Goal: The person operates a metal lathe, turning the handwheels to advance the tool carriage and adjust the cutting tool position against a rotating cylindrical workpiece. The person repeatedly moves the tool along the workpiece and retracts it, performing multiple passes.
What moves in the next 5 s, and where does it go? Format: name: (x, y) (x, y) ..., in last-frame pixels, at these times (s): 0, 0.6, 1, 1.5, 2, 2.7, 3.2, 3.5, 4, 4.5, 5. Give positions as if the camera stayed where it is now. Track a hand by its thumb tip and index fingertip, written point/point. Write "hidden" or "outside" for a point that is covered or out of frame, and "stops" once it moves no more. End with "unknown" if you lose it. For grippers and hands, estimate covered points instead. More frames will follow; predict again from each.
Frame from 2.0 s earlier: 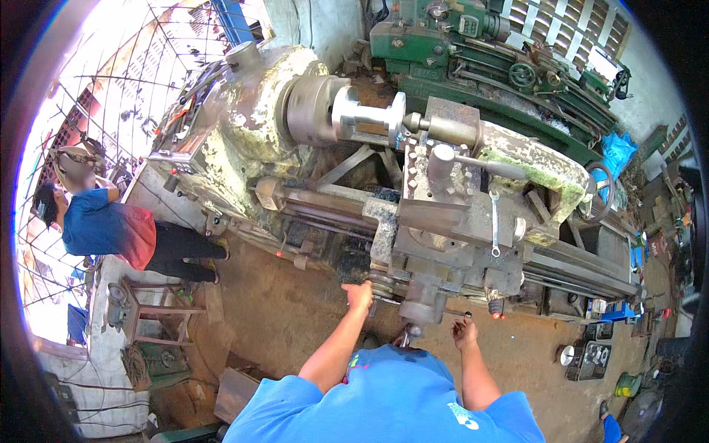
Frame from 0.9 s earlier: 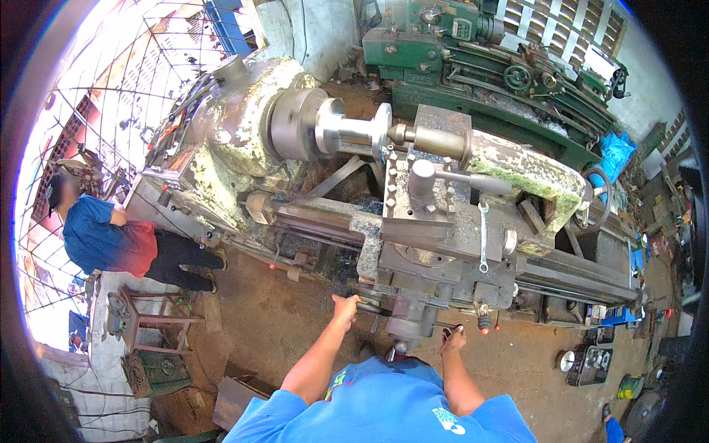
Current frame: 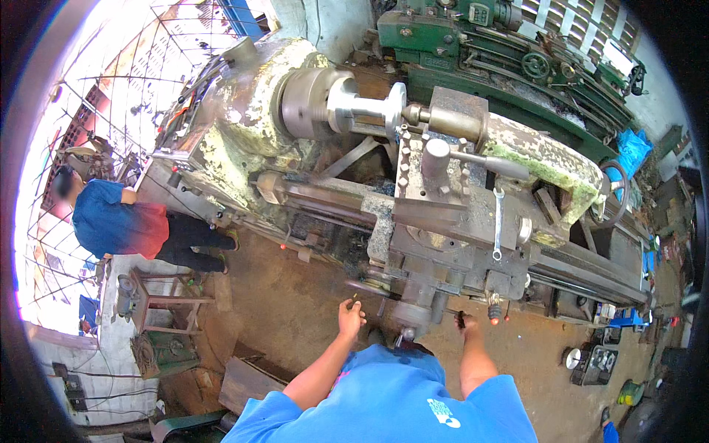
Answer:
large metal carriage handwheel: (369, 288) (384, 289) (385, 290) (373, 289) (374, 289) (376, 289) (381, 287) (381, 284) (374, 286) (367, 283) (372, 287)
ribbed lever with orange tip: (494, 312) (510, 299) (501, 293) stops
left hand: (358, 303)/(351, 301) (390, 284)/(354, 273) (387, 284)/(353, 274) (377, 283)/(345, 275) unknown
right hand: (468, 312)/(464, 312) (516, 281)/(515, 282) (506, 277)/(511, 280) (501, 278)/(505, 284) (500, 280)/(503, 286) (500, 280)/(503, 285) (506, 275)/(511, 279) (510, 274)/(514, 277) (499, 279)/(503, 281) stops

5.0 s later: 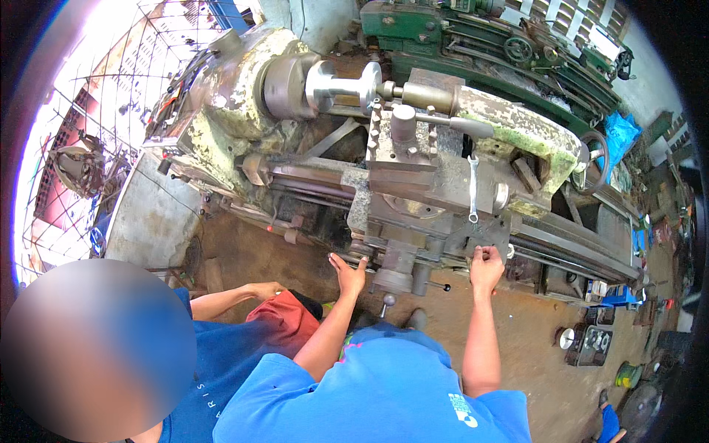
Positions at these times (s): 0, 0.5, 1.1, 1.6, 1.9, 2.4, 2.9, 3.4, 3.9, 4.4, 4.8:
left hand: (366, 259)/(330, 255) (366, 260)/(331, 254) (364, 261)/(329, 253) (360, 261)/(325, 254) (358, 261)/(325, 255) (354, 261)/(324, 257) (344, 261)/(325, 262) (321, 362)/(316, 360) (352, 310)/(345, 304) (317, 340)/(317, 341) (332, 325)/(330, 326)
right hand: (480, 247)/(482, 252) (481, 249)/(484, 253) (479, 248)/(482, 251) (472, 250)/(476, 253) (470, 252)/(474, 253) (467, 254)/(470, 257) (469, 252)/(471, 255) (478, 249)/(481, 251) (487, 248)/(492, 250) stops

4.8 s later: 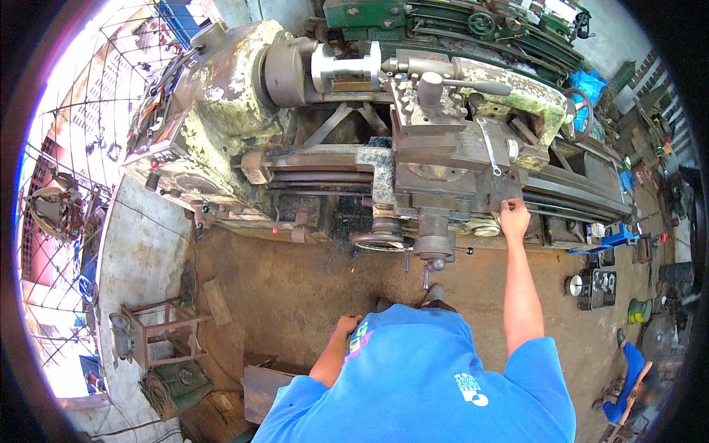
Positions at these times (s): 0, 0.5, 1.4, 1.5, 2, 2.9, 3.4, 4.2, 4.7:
ribbed lever with orange tip: (512, 208) (511, 208) (502, 236) (502, 236) (502, 236) (501, 239) (509, 226) stops
left hand: (361, 317)/(357, 319) (352, 323)/(350, 329) (360, 256)/(345, 256) (363, 243)/(347, 246) (370, 232)/(351, 245) (371, 234)/(359, 242) (369, 236)/(357, 242) (367, 235)/(366, 240) (367, 235)/(368, 241)
right hand: (505, 201)/(509, 202) (504, 201)/(508, 202) (466, 254)/(463, 257) (469, 248)/(463, 252) (476, 247)/(467, 253) (514, 230)/(514, 233) (507, 215)/(508, 216) stops

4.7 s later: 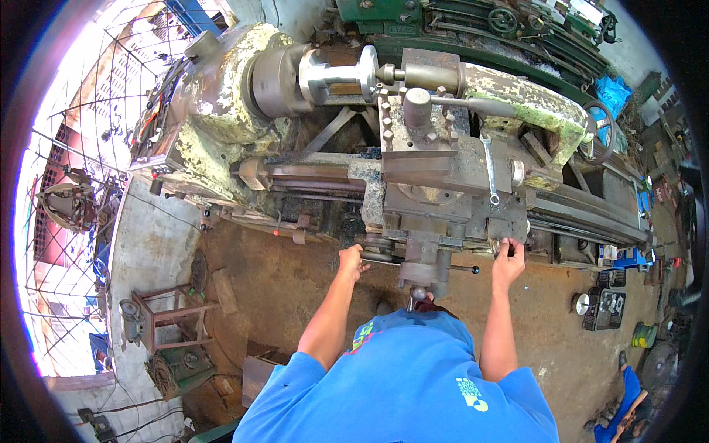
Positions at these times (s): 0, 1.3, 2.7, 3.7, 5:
ribbed lever with orange tip: (510, 250) (502, 259) (502, 259) (502, 259) (511, 235)
left hand: (361, 246)/(362, 253) (350, 246)/(354, 251) (369, 246)/(342, 258) (361, 249)/(362, 257) (364, 246)/(352, 252)
right hand: (507, 241)/(507, 242) (441, 263)/(456, 251) (435, 282)/(423, 269) (477, 267)/(471, 272) (507, 227)/(509, 227)

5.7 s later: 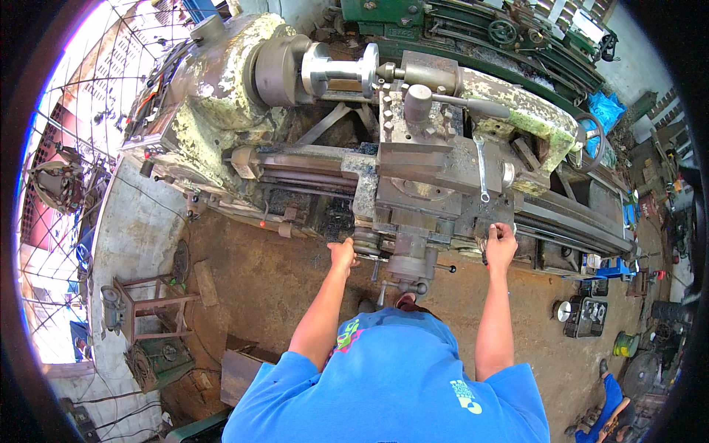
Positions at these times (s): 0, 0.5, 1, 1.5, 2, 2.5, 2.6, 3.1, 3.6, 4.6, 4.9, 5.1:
left hand: (350, 239)/(341, 244) (324, 344)/(319, 342) (336, 291)/(343, 298) (370, 245)/(331, 241) (366, 249)/(329, 244) stops

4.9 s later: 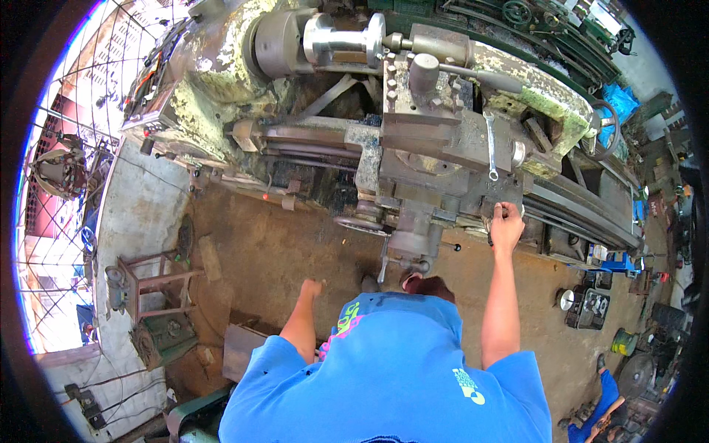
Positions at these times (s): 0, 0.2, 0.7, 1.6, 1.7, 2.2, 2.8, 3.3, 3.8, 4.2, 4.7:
ribbed lever with orange tip: (504, 214) (501, 212) (485, 218) (496, 211) (499, 209) (494, 218) (494, 221) (492, 223) (492, 224) (490, 230) (492, 237)
left hand: (326, 282)/(316, 280) (325, 312)/(320, 315) (372, 334)/(375, 339) (351, 322)/(352, 328) (342, 322)/(343, 329) (329, 292)/(324, 294) (360, 224)/(330, 214) (364, 223)/(331, 215) (362, 222)/(331, 215) stops
right hand: (499, 206)/(502, 206) (496, 205)/(499, 205) (477, 214)/(477, 211) (490, 205)/(491, 203) (494, 204)/(496, 202) (489, 215)/(495, 212) (491, 216)/(495, 213) (488, 218)/(493, 215) (488, 218)/(493, 215) (484, 226)/(488, 223) (458, 239)/(453, 241)

